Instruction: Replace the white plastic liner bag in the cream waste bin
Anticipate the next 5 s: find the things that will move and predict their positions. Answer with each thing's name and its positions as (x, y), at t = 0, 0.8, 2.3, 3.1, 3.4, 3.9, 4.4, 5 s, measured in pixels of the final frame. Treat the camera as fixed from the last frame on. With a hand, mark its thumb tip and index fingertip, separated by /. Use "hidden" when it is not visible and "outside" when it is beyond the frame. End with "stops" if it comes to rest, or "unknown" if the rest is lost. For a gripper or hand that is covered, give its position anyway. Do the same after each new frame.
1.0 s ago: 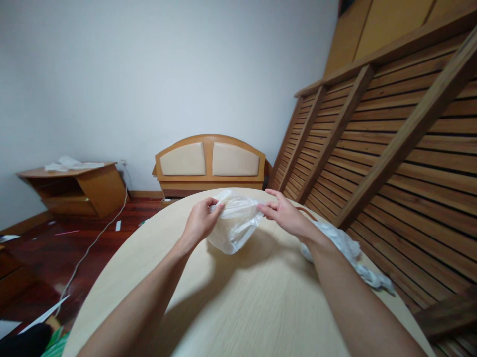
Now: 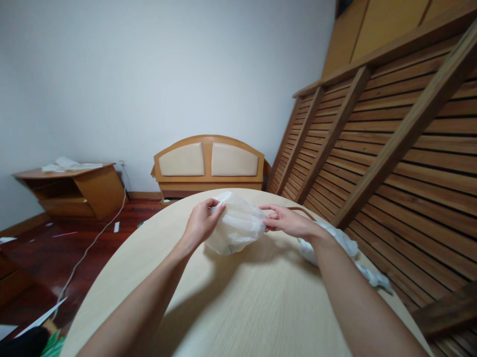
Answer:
white plastic liner bag: (236, 222) (259, 252) (262, 258) (258, 254) (256, 252) (253, 263) (250, 269) (253, 267)
cream waste bin: (237, 238) hidden (239, 247) (238, 243) (238, 242) (237, 248) stops
left hand: (225, 204)/(223, 209) (261, 235)/(254, 233) (239, 219)/(241, 219) (232, 213)/(234, 213) (230, 211)/(232, 212) (234, 216)/(236, 215) (237, 219)/(239, 219) (238, 222)/(241, 221)
right hand: (259, 221)/(254, 211) (265, 216)/(260, 209) (263, 215)/(265, 229) (267, 220)/(274, 214) (282, 240)/(268, 217) (251, 233)/(242, 233) (250, 244)/(245, 251) unknown

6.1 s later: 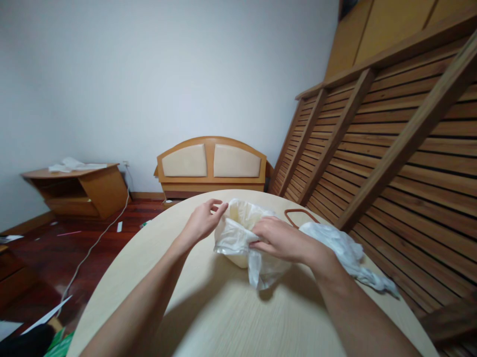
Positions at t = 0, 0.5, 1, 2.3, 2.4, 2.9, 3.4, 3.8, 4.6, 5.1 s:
white plastic liner bag: (247, 244) (263, 242) (256, 234) (243, 228) (243, 229) (247, 227) (246, 227) (246, 225) (236, 229) (238, 226)
cream waste bin: (240, 248) (254, 237) (256, 237) (244, 232) (244, 232) (247, 230) (246, 230) (246, 228) (235, 232) (236, 229)
left hand: (227, 204)/(224, 206) (236, 226)/(229, 215) (226, 227)/(220, 218) (225, 251)/(219, 230) (225, 252)/(218, 231) (227, 256)/(228, 248) (226, 255)/(223, 259) (236, 247)/(216, 219) (221, 241)/(207, 218) (233, 249)/(223, 224)
right hand: (249, 245)/(252, 249) (259, 234)/(260, 232) (269, 235)/(261, 228) (268, 232)/(276, 213) (263, 237)/(279, 215) (259, 243)/(268, 222) (263, 248)/(269, 223) (252, 241)/(274, 215) (246, 263)/(248, 239) (241, 285)/(236, 280)

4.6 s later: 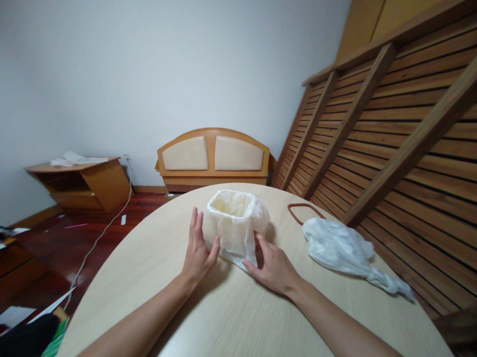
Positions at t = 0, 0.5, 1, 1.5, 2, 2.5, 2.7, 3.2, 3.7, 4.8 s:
white plastic liner bag: (236, 225) (237, 222) (236, 226) (234, 225) (226, 238) (213, 242) (213, 243) (228, 253) (235, 275) (244, 274)
cream waste bin: (234, 228) (235, 226) (234, 229) (231, 231) (224, 234) (216, 239) (217, 238) (233, 242) (235, 255) (237, 255)
left hand: (218, 238)/(203, 214) (232, 247)/(220, 220) (216, 242)/(215, 222) (229, 240)/(231, 219) (207, 235)/(210, 226) (187, 224)/(198, 212) (190, 226)/(200, 212) (202, 233)/(216, 227) (219, 249)/(226, 244) (217, 248)/(223, 245)
right hand: (245, 262)/(248, 235) (240, 285)/(235, 280) (260, 238)/(267, 216) (252, 256)/(245, 235) (256, 251)/(253, 247) (254, 250)/(250, 232) (251, 251)/(249, 231) (262, 232)/(261, 229) (231, 256)/(230, 248) (247, 251)/(250, 253)

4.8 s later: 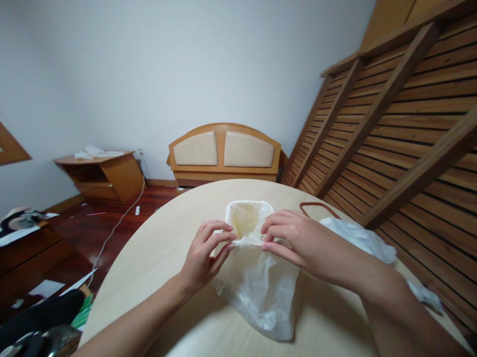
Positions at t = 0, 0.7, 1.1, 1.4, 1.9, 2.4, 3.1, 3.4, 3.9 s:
cream waste bin: (250, 250) (253, 251) (252, 254) (252, 257) (255, 257) (252, 259) (255, 258) (256, 259) (249, 263)
left hand: (230, 242)/(236, 239) (233, 244)/(239, 241) (230, 244)/(238, 240) (232, 250)/(243, 246) (241, 266)/(251, 250) (238, 263)/(251, 249) (238, 256)/(244, 243) (242, 267)/(251, 246) (223, 261)/(233, 247)
right hand: (261, 247)/(264, 249) (249, 253)/(244, 250) (270, 263)/(263, 257) (258, 274)/(248, 257) (265, 269)/(262, 270) (272, 272)/(261, 246) (261, 276)/(257, 262) (261, 273)/(261, 275) (273, 274)/(273, 267)

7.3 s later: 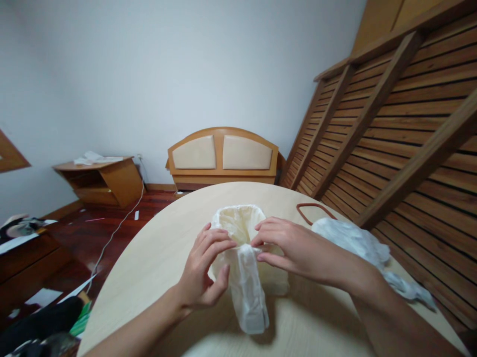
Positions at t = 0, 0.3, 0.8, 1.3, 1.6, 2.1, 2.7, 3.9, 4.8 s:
white plastic liner bag: (246, 262) (249, 265) (249, 276) (249, 265) (249, 264) (252, 268) (250, 267) (256, 273) (261, 268)
cream waste bin: (241, 248) (241, 249) (243, 253) (243, 253) (243, 253) (246, 254) (243, 255) (244, 258) (253, 270)
left hand: (228, 263)/(237, 248) (233, 258)/(240, 251) (242, 268)/(244, 254) (233, 261)/(237, 255) (235, 260)/(246, 252) (233, 260)/(245, 255) (229, 260)/(245, 255) (242, 269)/(248, 264) (255, 294)/(264, 289)
right hand: (256, 259)/(251, 253) (264, 254)/(262, 252) (246, 264)/(248, 260) (263, 263)/(267, 259) (261, 260)/(259, 255) (259, 265)/(252, 260) (265, 262)/(262, 261) (269, 254)/(257, 239) (271, 226)/(275, 235)

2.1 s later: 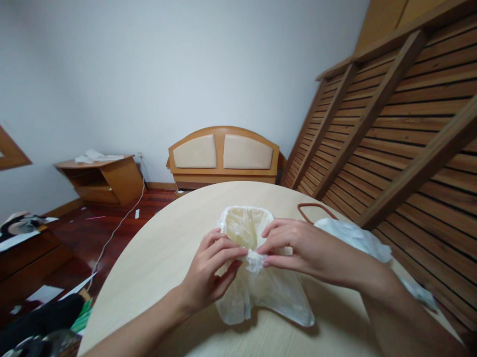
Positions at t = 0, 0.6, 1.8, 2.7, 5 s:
white plastic liner bag: (255, 268) (253, 267) (259, 274) (264, 268) (260, 247)
cream waste bin: (248, 254) (246, 255) (247, 258) (256, 270) (264, 274)
left hand: (235, 260)/(247, 255) (232, 260)/(248, 255) (245, 269)/(250, 264) (258, 295)/(268, 290) (279, 333)/(288, 330)
right hand: (262, 265)/(255, 260) (268, 262)/(265, 261) (272, 254)/(260, 239) (273, 226)/(277, 235) (260, 283)/(258, 291)

